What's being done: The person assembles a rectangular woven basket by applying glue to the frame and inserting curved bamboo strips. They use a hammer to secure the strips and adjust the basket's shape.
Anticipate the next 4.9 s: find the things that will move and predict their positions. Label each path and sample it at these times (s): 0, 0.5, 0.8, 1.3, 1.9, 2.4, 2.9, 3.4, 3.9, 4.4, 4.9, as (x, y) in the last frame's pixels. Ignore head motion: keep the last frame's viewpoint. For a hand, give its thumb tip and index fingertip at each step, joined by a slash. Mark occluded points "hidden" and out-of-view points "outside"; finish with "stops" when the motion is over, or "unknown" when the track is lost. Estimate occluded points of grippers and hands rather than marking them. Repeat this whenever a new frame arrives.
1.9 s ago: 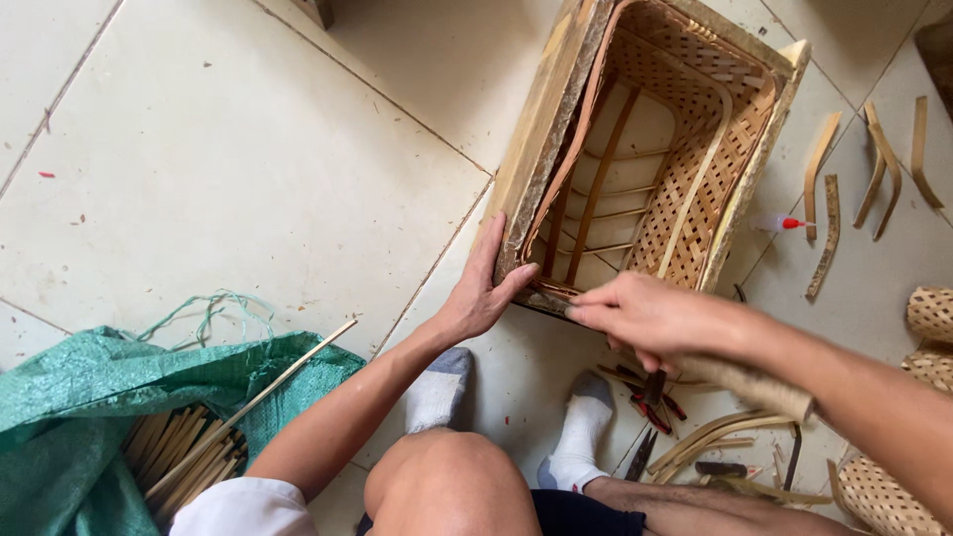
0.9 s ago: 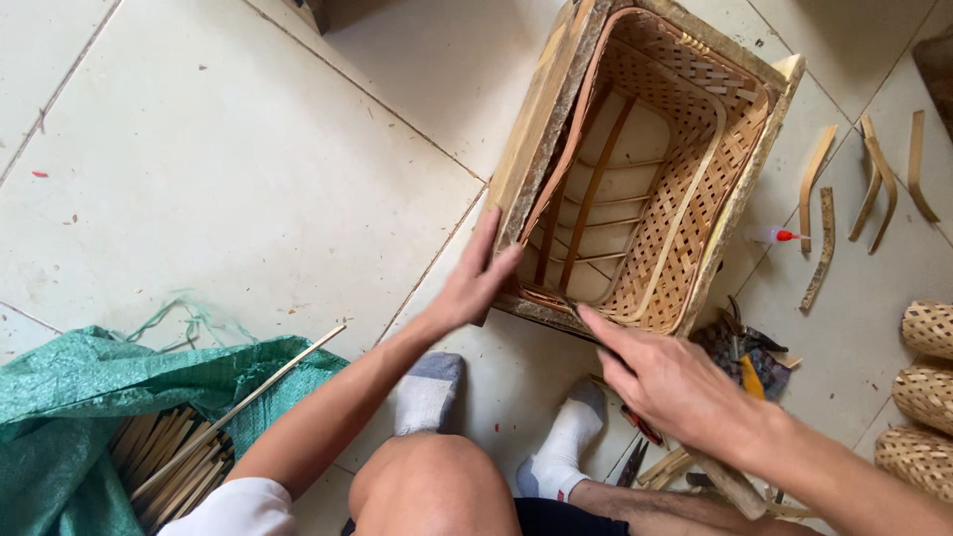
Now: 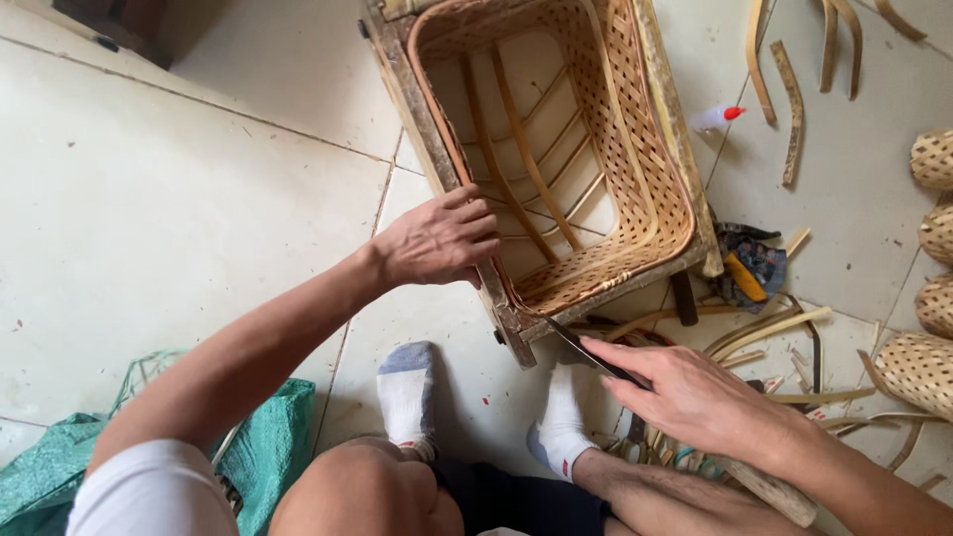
woven basket in wooden frame: (543, 149) (393, 137) (377, 146) (383, 145) (372, 142) (382, 122) (389, 135) (380, 158) (361, 161) (373, 158) (374, 161)
knife with wooden handle: (673, 414) (661, 355) (672, 311) (670, 309) (639, 300) (616, 251) (602, 267) (712, 277) (654, 369) (660, 299) (662, 338)
left hand: (476, 283)/(478, 243) (483, 296)/(458, 263) (481, 269)/(460, 268) (482, 266)/(457, 265) (482, 297)/(468, 246) (479, 264)/(471, 243) (487, 277)/(478, 240) (483, 290)/(461, 283) (480, 288)/(457, 289) (486, 284)/(458, 289) (488, 282)/(458, 288)
right hand: (603, 385)/(578, 331) (617, 345)/(578, 296) (616, 319)/(583, 275) (615, 300)/(576, 264) (618, 301)/(574, 264) (635, 269)/(603, 235) (623, 265)/(592, 228) (685, 303)/(668, 273) (593, 318)/(575, 297) (583, 275)/(599, 297) (583, 286)/(600, 311)

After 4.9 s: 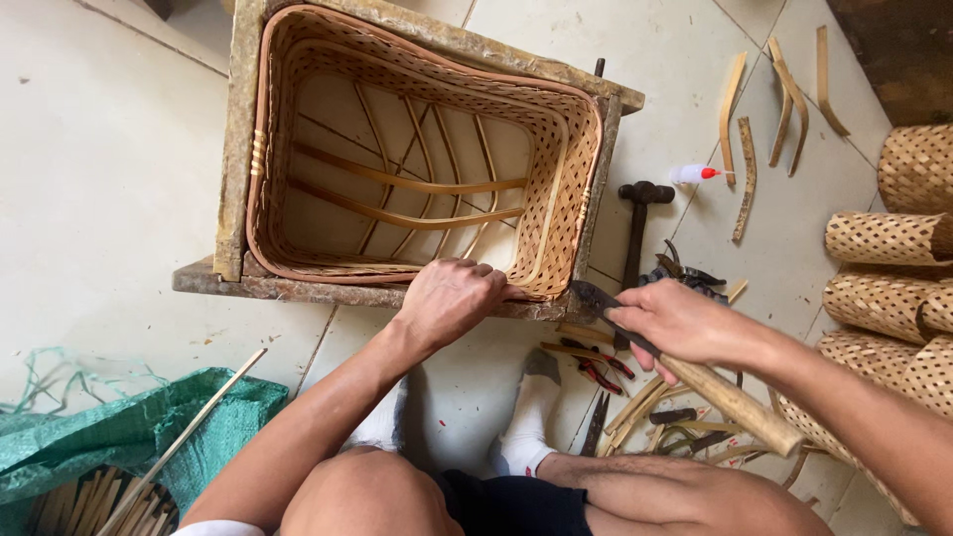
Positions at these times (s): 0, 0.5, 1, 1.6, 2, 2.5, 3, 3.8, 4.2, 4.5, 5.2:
woven basket in wooden frame: (420, 156) (416, 153) (417, 155) (418, 156) (422, 144) (386, 139) (407, 144) (401, 147) stops
knife with wooden handle: (677, 365) (681, 362) (669, 339) (634, 350) (687, 365) (641, 379) (663, 311) (640, 367) (659, 364) (656, 344) (619, 343)
left hand: (516, 292)/(482, 294) (508, 292)/(478, 291) (507, 290)/(480, 288) (502, 317)/(499, 260) (502, 315)/(489, 283) (515, 315)/(510, 264) (498, 297)/(509, 271) (500, 303)/(510, 265) (498, 314)/(498, 271) (500, 311)/(507, 265) (496, 306)/(501, 265)
right hand: (610, 309)/(620, 333) (640, 356)/(600, 304) (631, 335)/(589, 293) (617, 353)/(594, 312) (664, 372)/(632, 321) (600, 327)/(597, 343) (584, 282)/(615, 311) (603, 329)/(596, 339) (615, 354)/(587, 305) (613, 341)/(575, 288) (601, 337)/(570, 299)

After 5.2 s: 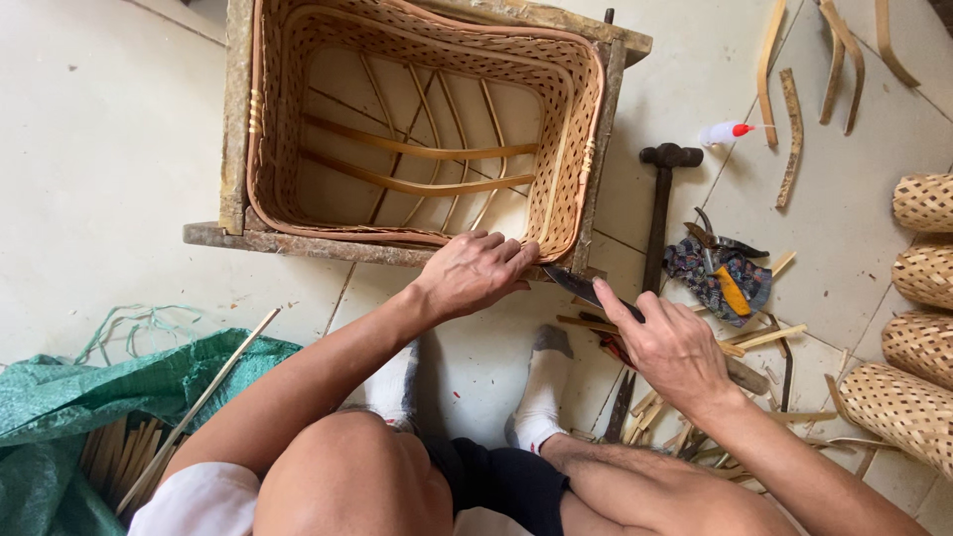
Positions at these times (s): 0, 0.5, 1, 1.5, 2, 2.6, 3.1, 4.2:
woven basket in wooden frame: (424, 127) (412, 128) (411, 131) (412, 137) (407, 151) (478, 124) (502, 164) (490, 164)
knife with wooden handle: (655, 328) (737, 304) (628, 218) (598, 202) (669, 85) (689, 228) (616, 360) outside
left hand: (524, 287)/(530, 246) (505, 295)/(500, 227) (461, 292)/(444, 224) (462, 295)/(452, 240) (293, 310)/(268, 292) (371, 119)/(284, 70) (442, 108)/(354, 49) (434, 100)/(350, 41)
right hand: (635, 322)/(602, 280) (720, 287)/(733, 248) (595, 203)/(606, 193) (568, 193)/(581, 172) (642, 47)/(653, 27) (672, 192)/(668, 231) (616, 331)/(583, 339) outside

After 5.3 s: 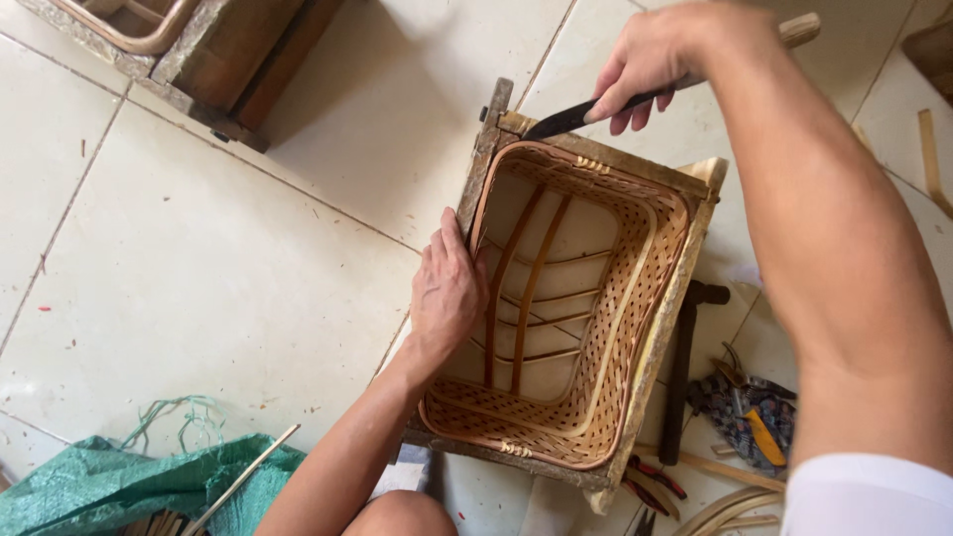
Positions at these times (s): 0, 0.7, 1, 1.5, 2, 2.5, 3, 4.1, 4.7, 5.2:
knife with wooden handle: (670, 85) (915, 259) (924, 217) (906, 201) (824, 399) (819, 325) (823, 350) outside outside outside
left hand: (473, 257)/(440, 207) (584, 214)/(575, 105) (632, 199)/(617, 136) (643, 204)/(615, 138) (690, 313)/(636, 237) (706, 374)/(639, 281) (690, 373)/(633, 281) (435, 381)/(429, 340) (293, 482)/(289, 459) (253, 510)/(236, 493)
right hand: (598, 113)/(605, 111) (774, 217)/(777, 221) (762, 204)/(763, 197) (772, 199)/(771, 198) (771, 320)/(755, 315) (746, 262)/(745, 278) (754, 281)/(739, 286) (749, 509)/(766, 505) (735, 453)/(759, 454) (787, 380)/(796, 364)

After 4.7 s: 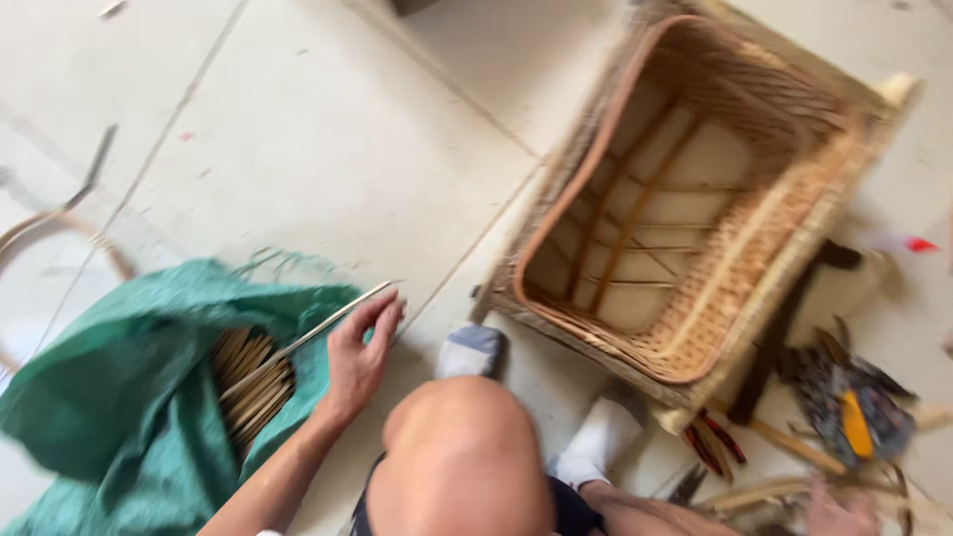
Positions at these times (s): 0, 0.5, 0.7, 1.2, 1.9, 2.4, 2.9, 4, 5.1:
long thin bamboo strip: (305, 338) (327, 324) (331, 330) (401, 294) (658, 295) (672, 380) (486, 497) (669, 342) (638, 357)
left hand: (396, 319)/(396, 301) (354, 335)/(345, 314) (362, 329)/(355, 305) (438, 292)/(443, 285) (407, 347)/(437, 356) (415, 274)/(427, 261) (487, 91)/(500, 28) (660, 154)/(688, 70) (585, 226)/(637, 169)
right hand: (807, 453)/(834, 463) (922, 370)/(938, 358) outside (898, 416)/(903, 395) (689, 198)/(679, 188) (832, 194)/(802, 186) outside/(929, 243) (878, 273)/(932, 251) (764, 268)/(808, 239)

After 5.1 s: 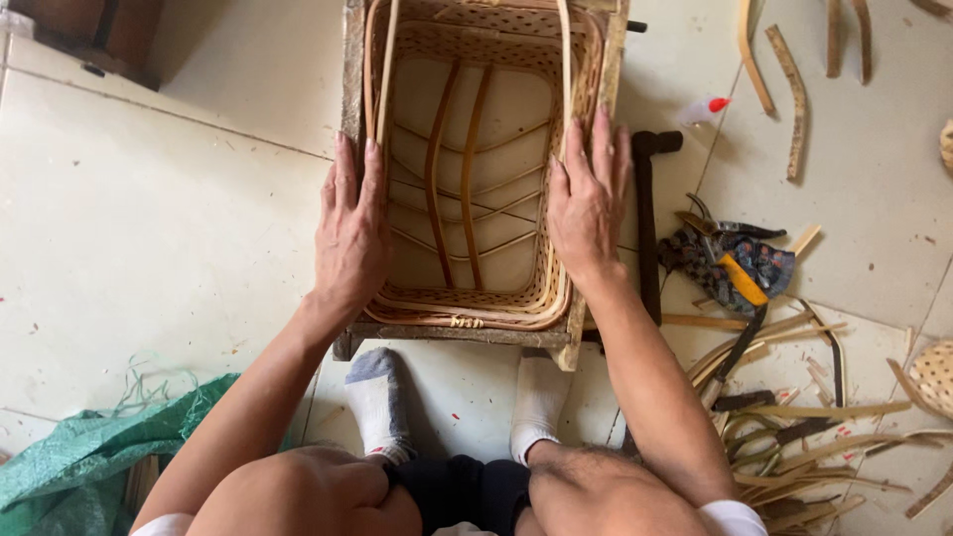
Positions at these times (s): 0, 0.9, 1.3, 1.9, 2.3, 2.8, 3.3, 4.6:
woven basket in wooden frame: (476, 156) (476, 156) (476, 156) (476, 156) (476, 156) (476, 156) (470, 180) (481, 154)
long thin bamboo strip: (469, 310) (478, 339) (471, 337) (484, 327) (487, 312) (480, 318) (467, 327) (507, 315)
left hand: (367, 212)/(366, 139) (457, 335)/(414, 335) (558, 345)/(563, 333) (512, 122)/(519, 125) (495, 5)/(498, 12) (505, 37)/(510, 33) (505, 62)/outside (351, 90)/(344, 10)
right hand: (557, 159)/(574, 112) (567, 179)/(582, 134) (562, 174)/(581, 131) (569, 177)/(580, 136) (561, 169)/(617, 104) (572, 152)/(627, 107) (566, 113)/(602, 98) (404, 325)/(401, 309)

